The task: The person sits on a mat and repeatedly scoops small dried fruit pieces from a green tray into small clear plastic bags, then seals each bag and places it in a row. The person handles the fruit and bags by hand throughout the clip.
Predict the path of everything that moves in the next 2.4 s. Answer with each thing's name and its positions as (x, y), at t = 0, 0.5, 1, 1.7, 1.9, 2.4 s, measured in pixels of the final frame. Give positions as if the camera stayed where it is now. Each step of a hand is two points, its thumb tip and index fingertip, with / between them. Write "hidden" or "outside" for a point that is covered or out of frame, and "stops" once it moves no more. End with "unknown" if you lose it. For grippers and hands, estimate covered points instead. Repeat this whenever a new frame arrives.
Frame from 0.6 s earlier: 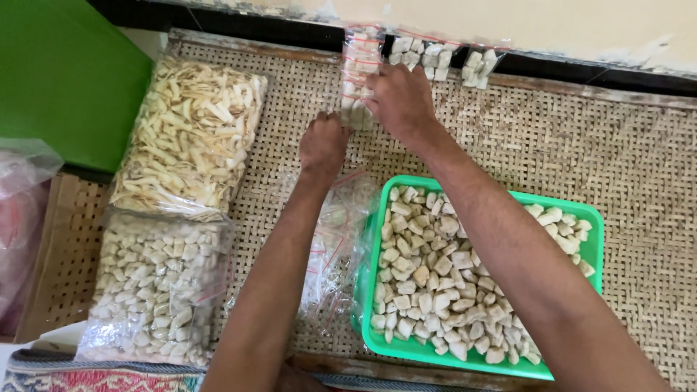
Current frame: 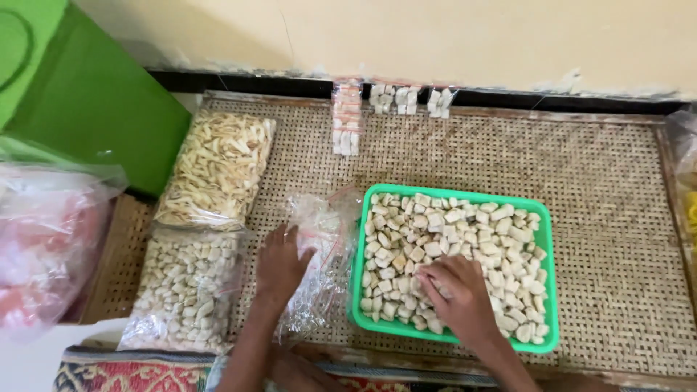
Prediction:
small empty clear zip bag: hidden hidden (394, 316) (460, 325) (470, 325) (452, 293)
left hand: (314, 248)/(294, 226) (311, 257)/(296, 243) (401, 299)/(390, 294) (436, 319)/(441, 317) (437, 317)/(436, 310) (441, 314)/(439, 316)
right hand: (419, 284)/(421, 269) (440, 315)/(444, 303) (407, 336)/(414, 296) (501, 326)/(500, 315) (516, 329)/(515, 316) (445, 324)/(454, 309)

